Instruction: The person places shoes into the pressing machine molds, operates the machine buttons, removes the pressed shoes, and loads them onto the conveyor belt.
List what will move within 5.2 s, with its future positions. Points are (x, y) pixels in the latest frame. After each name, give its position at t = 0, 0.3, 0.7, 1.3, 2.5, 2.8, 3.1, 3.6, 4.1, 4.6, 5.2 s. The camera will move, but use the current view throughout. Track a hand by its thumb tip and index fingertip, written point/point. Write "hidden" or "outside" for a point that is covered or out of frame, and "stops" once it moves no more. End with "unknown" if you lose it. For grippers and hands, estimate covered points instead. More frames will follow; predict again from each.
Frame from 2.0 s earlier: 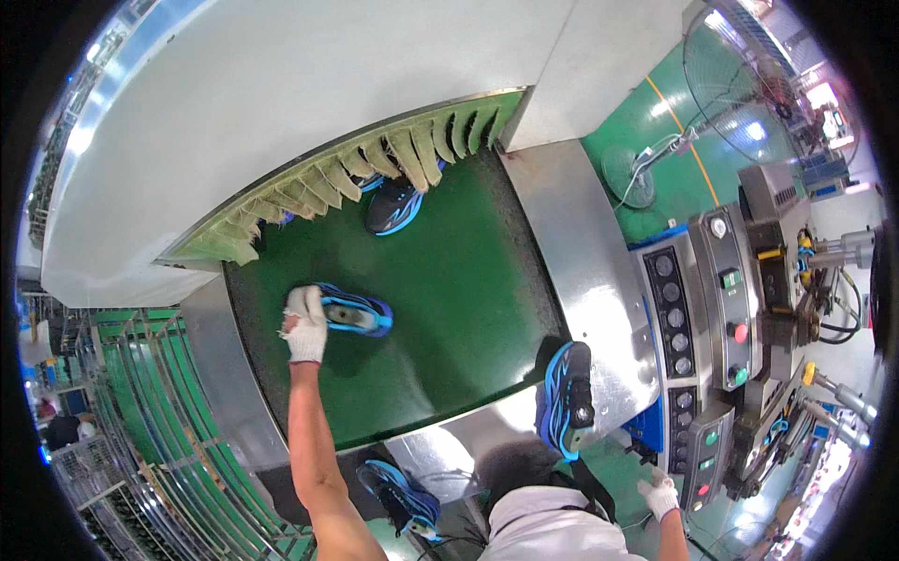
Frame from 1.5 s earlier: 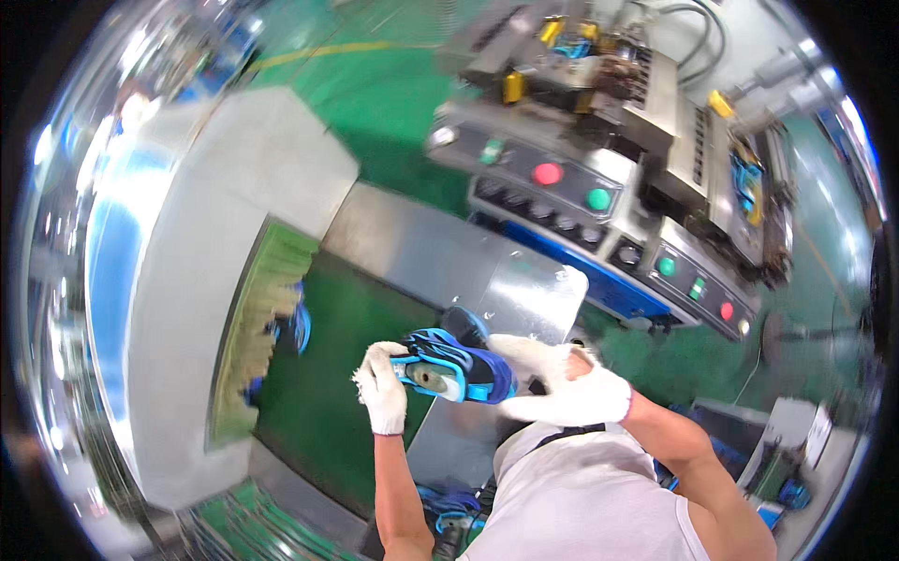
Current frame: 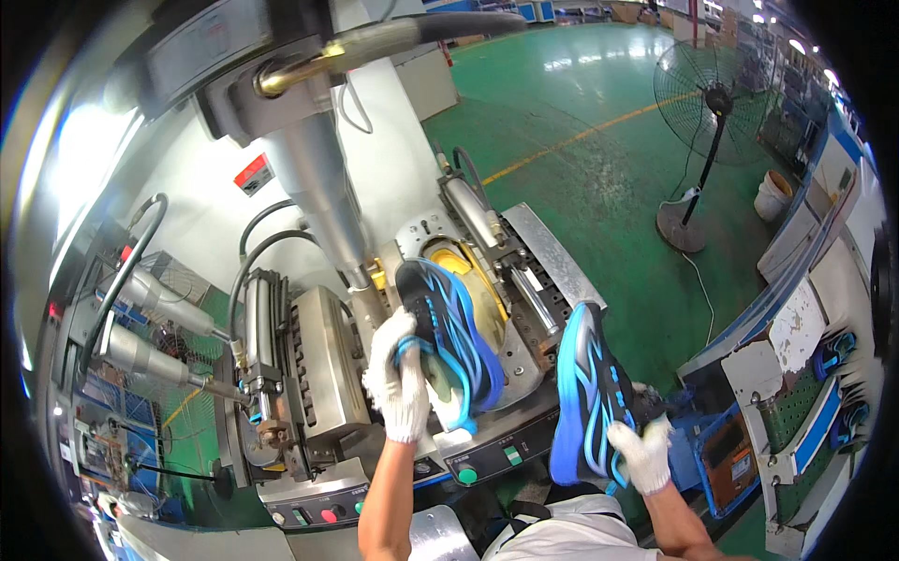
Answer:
black and blue sneaker: (597, 400) (462, 310) (470, 297) (468, 289) stops
black and blue sneaker: hidden hidden hidden hidden (568, 530) (791, 442) (833, 377) (818, 405) stops
black and blue sneaker: (449, 337) (453, 520) (409, 552) hidden (616, 518) (821, 471) (840, 451) hidden hidden hidden hidden
left hand: (407, 344)/(409, 325) (431, 535)/(429, 520) outside outside (562, 551)/(548, 534) (776, 456)/(784, 425) (830, 384)/(831, 350) (626, 508)/(619, 494) outside outside outside
right hand: (610, 429)/(620, 398) (464, 297)/(483, 291) (459, 291)/(465, 276) (462, 470)/(453, 448) (628, 540)/(658, 511) (810, 493)/(819, 488) unknown

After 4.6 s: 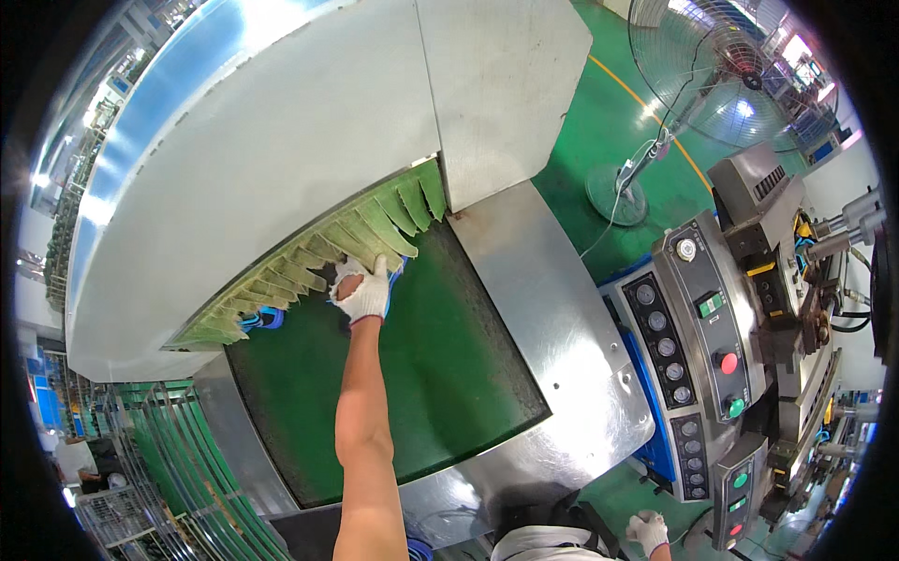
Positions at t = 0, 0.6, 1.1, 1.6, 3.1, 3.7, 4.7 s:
black and blue sneaker: (804, 245) (804, 245) (804, 245) (804, 245) (787, 254) (796, 239) (535, 428)
black and blue sneaker: (377, 283) (459, 340) (617, 452) (634, 428) (806, 452) (825, 423) (797, 274)
left hand: (383, 266)/(354, 267) (435, 335)/(430, 329) (582, 387)/(570, 378) (623, 425)/(589, 417) (812, 257)/(810, 218) (821, 256)/(813, 213) (557, 473)/(533, 463)
right hand: (634, 522)/(641, 519) (634, 497)/(644, 478) (590, 464)/(600, 435) (687, 459)/(691, 432) (788, 484)/(785, 456) (806, 453)/(808, 429) (785, 243)/(783, 243)

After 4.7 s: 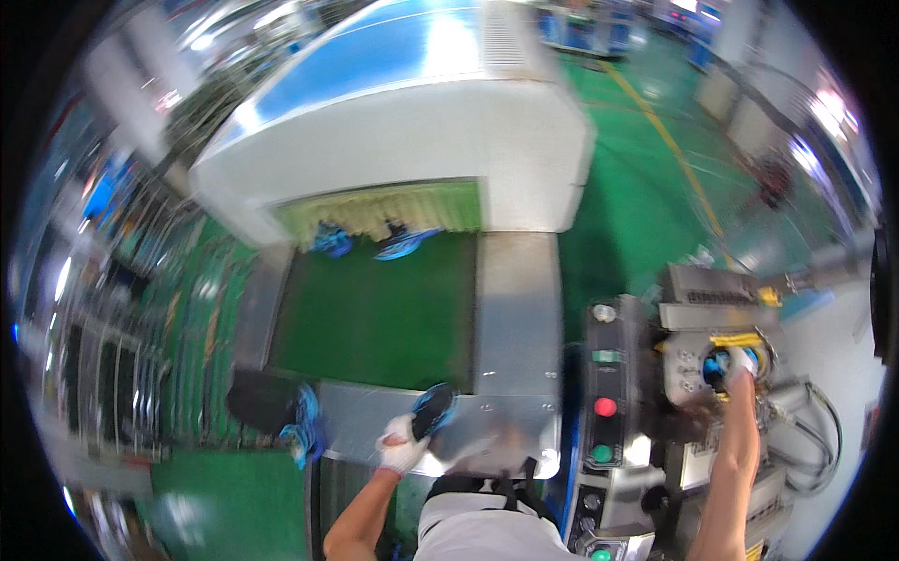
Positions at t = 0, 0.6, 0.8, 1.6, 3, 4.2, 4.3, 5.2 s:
black and blue sneaker: (719, 549) (719, 549) (719, 549) (719, 549) (726, 537) (493, 443) (486, 433) (464, 441)
black and blue sneaker: (430, 412) (408, 437) (408, 437) (408, 437) (408, 437) (408, 437) (408, 437) (409, 416)
black and blue sneaker: (332, 241) (332, 241) (332, 241) hidden outside (702, 559) (700, 556) (734, 540)
left hand: (421, 440)/(406, 420) (385, 418)/(381, 407) (314, 338)/(304, 327) (308, 278)/(299, 272) (718, 547)/(729, 515) (468, 458)/(449, 431) (453, 452)/(438, 430) (397, 430)/(392, 404)
right hand: (722, 336)/(722, 338) (573, 458)/(610, 429) (574, 462)/(611, 438) (472, 482)/(504, 480) outside (701, 534)/(702, 540) (694, 530)/(706, 533) (459, 464)/(473, 465)

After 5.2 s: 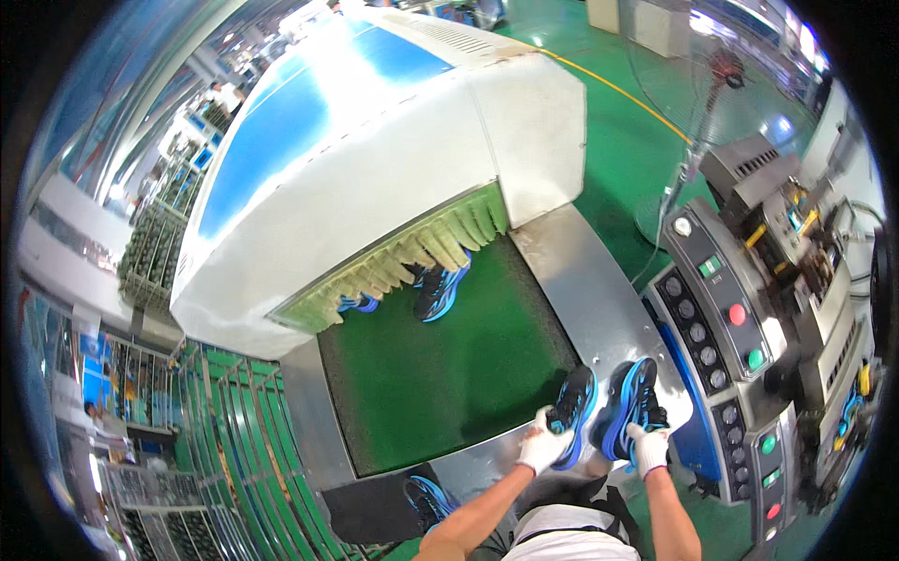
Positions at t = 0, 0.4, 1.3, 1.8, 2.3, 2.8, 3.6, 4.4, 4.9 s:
black and blue sneaker: (635, 407) (742, 490) hidden hidden hidden hidden hidden hidden hidden
black and blue sneaker: (428, 502) (428, 502) (428, 502) (428, 502) (452, 519) (392, 523) hidden hidden hidden
black and blue sneaker: (570, 414) (707, 441) hidden hidden hidden hidden hidden hidden hidden
left hand: (569, 433)/(549, 412) (704, 464)/(713, 427) unknown
right hand: (629, 432)/(640, 426) (709, 505)/(701, 508) unknown

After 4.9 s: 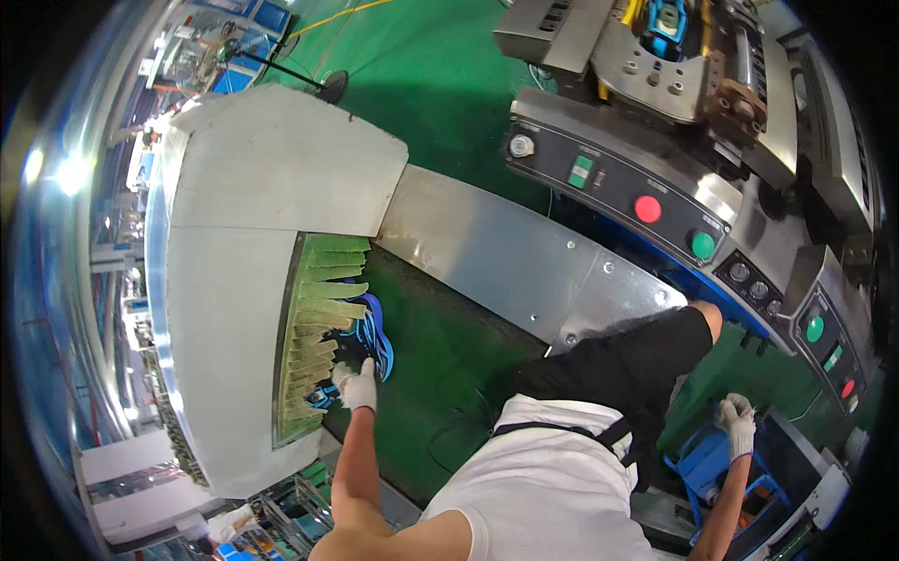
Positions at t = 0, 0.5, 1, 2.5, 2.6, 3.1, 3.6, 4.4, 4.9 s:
black and blue sneaker: (664, 25) (664, 25) (664, 25) (486, 218) (483, 222) (482, 228) (590, 273) hidden hidden
black and blue sneaker: (371, 337) (412, 310) (682, 310) (665, 28) (659, 22) outside stops
left hand: (384, 352)/(359, 357) (413, 320)/(387, 312) (701, 266)/(729, 212) (478, 241)/(463, 223) (479, 251)/(467, 233) (478, 248)/(466, 221) (584, 256)/(583, 242) (744, 460)/(773, 451) (448, 360)/(436, 345)
right hand: (729, 405)/(730, 399) (663, 373)/(679, 345) (693, 339)/(725, 294) (662, 8)/(677, 6) (656, 14)/(665, 14) (638, 152)/(672, 84) (644, 386)/(698, 303) unknown

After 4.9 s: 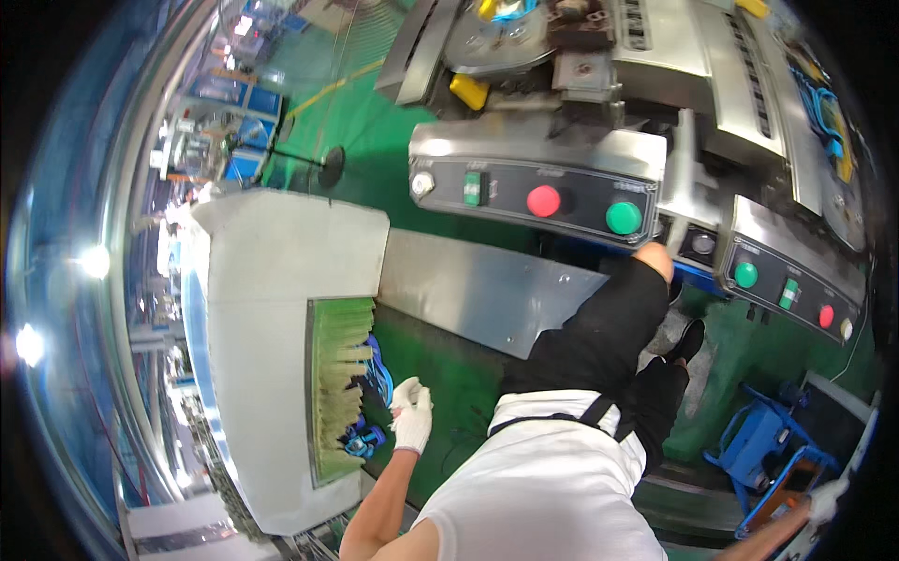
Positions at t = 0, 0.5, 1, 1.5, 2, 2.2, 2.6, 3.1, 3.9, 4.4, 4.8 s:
black and blue sneaker: (822, 112) (822, 112) (822, 112) (822, 112) (822, 112) (822, 112) (810, 84) (800, 256) (644, 293) (638, 304) (790, 452)
black and blue sneaker: (362, 440) (362, 440) (377, 433) (434, 357) (738, 341) (773, 393) (747, 379) (857, 299) (809, 87) hidden hidden
left hand: (429, 388)/(419, 378) (360, 449)/(349, 462) (358, 437)/(357, 441) (419, 352)/(415, 349) (777, 294)/(827, 259) unknown
right hand: (836, 446)/(832, 460) (702, 318)/(720, 292) (720, 333)/(735, 301) (543, 370)/(558, 318) (730, 401)/(746, 359) (754, 429)/(769, 408) (707, 417)/(710, 419) (836, 332)/(840, 333) (799, 83)/(819, 90) (722, 229)/(765, 204) (724, 472)/(768, 508)

